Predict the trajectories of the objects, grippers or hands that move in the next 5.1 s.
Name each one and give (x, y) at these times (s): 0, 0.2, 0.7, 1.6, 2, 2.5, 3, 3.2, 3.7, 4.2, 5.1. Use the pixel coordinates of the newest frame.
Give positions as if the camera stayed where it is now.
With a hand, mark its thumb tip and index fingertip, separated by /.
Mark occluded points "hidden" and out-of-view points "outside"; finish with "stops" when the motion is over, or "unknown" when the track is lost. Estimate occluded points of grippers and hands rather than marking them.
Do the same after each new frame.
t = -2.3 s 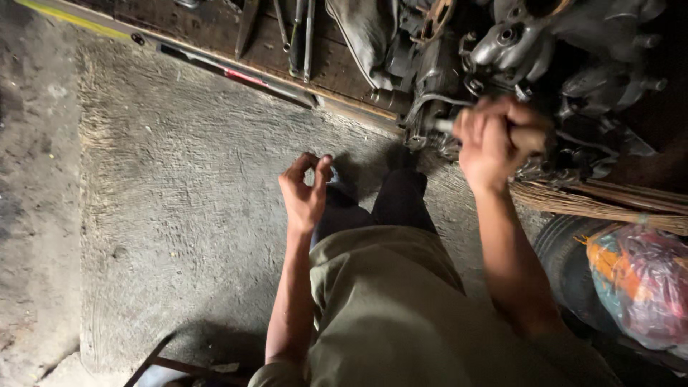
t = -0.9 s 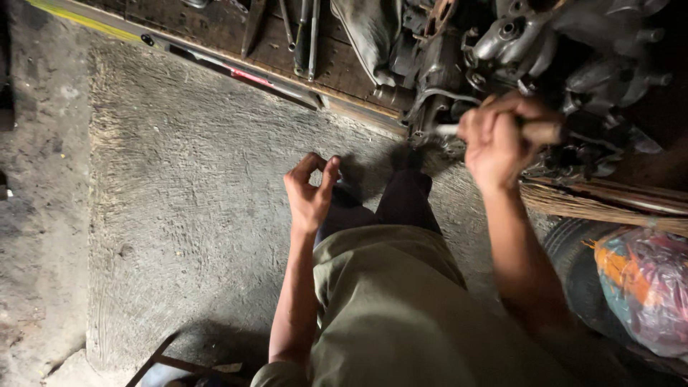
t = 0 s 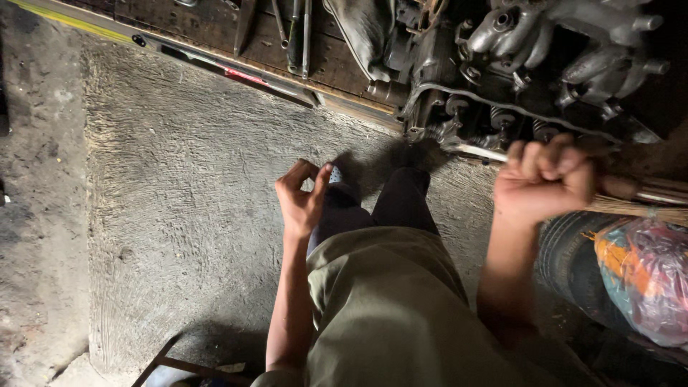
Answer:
wooden-handled metal tool: (543, 170) (561, 146) (522, 158) (539, 140) (545, 134) (531, 128) (528, 118) (539, 100) (527, 113) (515, 124) (538, 142)
left hand: (329, 165)/(317, 180) (323, 166)/(315, 181) (333, 159)/(326, 177) (392, 186)/(389, 188) (380, 181)/(379, 187) (381, 173)/(373, 195) (388, 173)/(374, 195) (389, 178)/(378, 200) (392, 196)/(386, 201) (401, 192)/(391, 193) (405, 181)/(399, 188)
right hand: (593, 157)/(559, 176) (597, 143)/(567, 165) (531, 149)/(539, 167) (534, 127)/(533, 147) (537, 122)/(541, 135) (524, 112)/(517, 127) (512, 104)/(515, 124) (517, 79)/(511, 100) (511, 92)/(501, 111) (496, 106)/(489, 127) (529, 135)/(533, 144)

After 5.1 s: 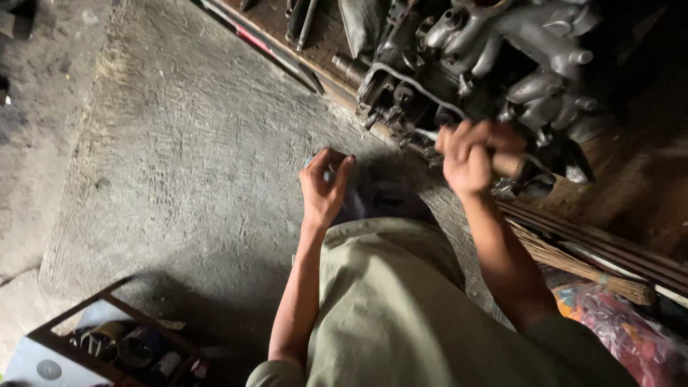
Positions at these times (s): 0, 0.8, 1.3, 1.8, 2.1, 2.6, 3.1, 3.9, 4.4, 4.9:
wooden-handled metal tool: (473, 152) (412, 191) (391, 191) (379, 174) (366, 168) (366, 166) (365, 159) (362, 164) (411, 158) (412, 110)
left hand: (350, 157)/(344, 164) (338, 172)/(338, 176) (322, 178)/(322, 180) (310, 184)/(298, 194) (287, 169)/(281, 182) (295, 157)/(285, 171) (293, 150)/(285, 165) (293, 148)/(288, 162) (306, 152)/(301, 149) (314, 150)/(306, 146)
right hand: (466, 143)/(468, 153) (393, 207)/(397, 207) (376, 199)/(380, 202) (370, 171)/(369, 180) (351, 174)/(352, 182) (352, 166)/(350, 174) (351, 163)/(351, 173) (347, 170)/(348, 178) (406, 144)/(400, 161) (405, 88)/(395, 109)

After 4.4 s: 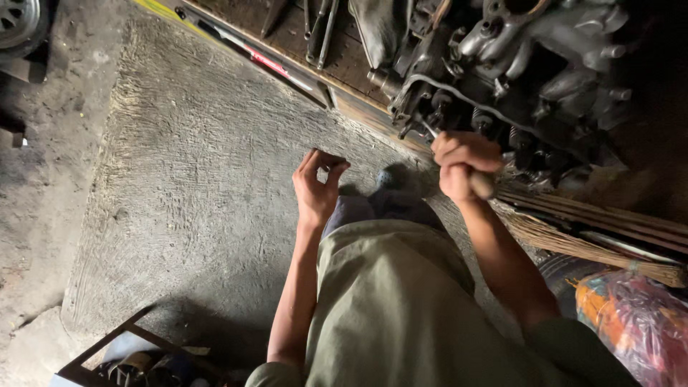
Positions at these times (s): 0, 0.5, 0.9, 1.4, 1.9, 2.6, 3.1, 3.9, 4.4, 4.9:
wooden-handled metal tool: (457, 158) (453, 113) (454, 112) (478, 119) (495, 171) (550, 211) (582, 198) (528, 180) (503, 169) (492, 187)
left hand: (345, 163)/(341, 160) (353, 160)/(346, 157) (349, 161)/(343, 158) (342, 162)/(341, 171) (290, 153)/(305, 183) (332, 161)/(373, 135) (398, 179)/(431, 163) (396, 204)/(404, 195) (407, 200)/(418, 194) (398, 193)/(408, 186)
right hand: (451, 145)/(445, 162) (445, 92)/(437, 113) (444, 100)/(436, 118) (475, 106)/(471, 118) (497, 159)/(489, 169) (544, 192)/(531, 207) (583, 191)/(586, 200) (515, 170)/(510, 188) (489, 159)/(484, 171) (482, 172)/(473, 188)

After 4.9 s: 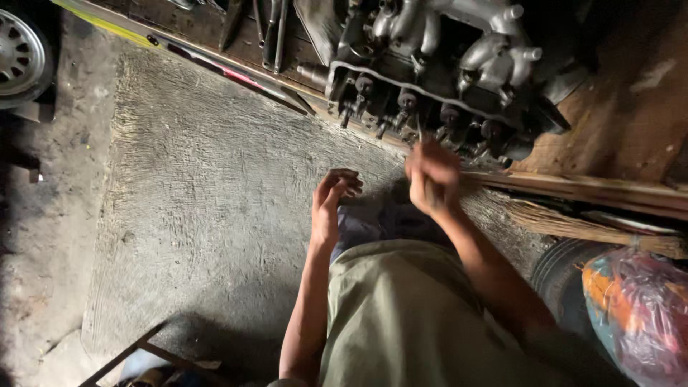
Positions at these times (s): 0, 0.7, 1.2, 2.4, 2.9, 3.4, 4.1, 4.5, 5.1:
wooden-handled metal tool: (428, 163) (457, 134) (469, 138) (508, 153) (468, 181) (462, 169) (466, 202) (458, 170) (455, 179)
left hand: (343, 181)/(355, 174) (365, 177)/(377, 171) (361, 183)/(374, 176) (384, 184)/(394, 179) (389, 178)/(399, 170) (390, 183)/(399, 176) (396, 192)/(402, 183) (395, 187)/(402, 179) (396, 187)/(403, 177)
right hand: (415, 150)/(411, 167) (447, 118)/(442, 133) (460, 118)/(457, 144) (500, 135)/(491, 152) (453, 185)/(456, 191) (448, 172)/(455, 178) (447, 214)/(453, 217) (448, 169)/(449, 176) (437, 181)/(441, 187)

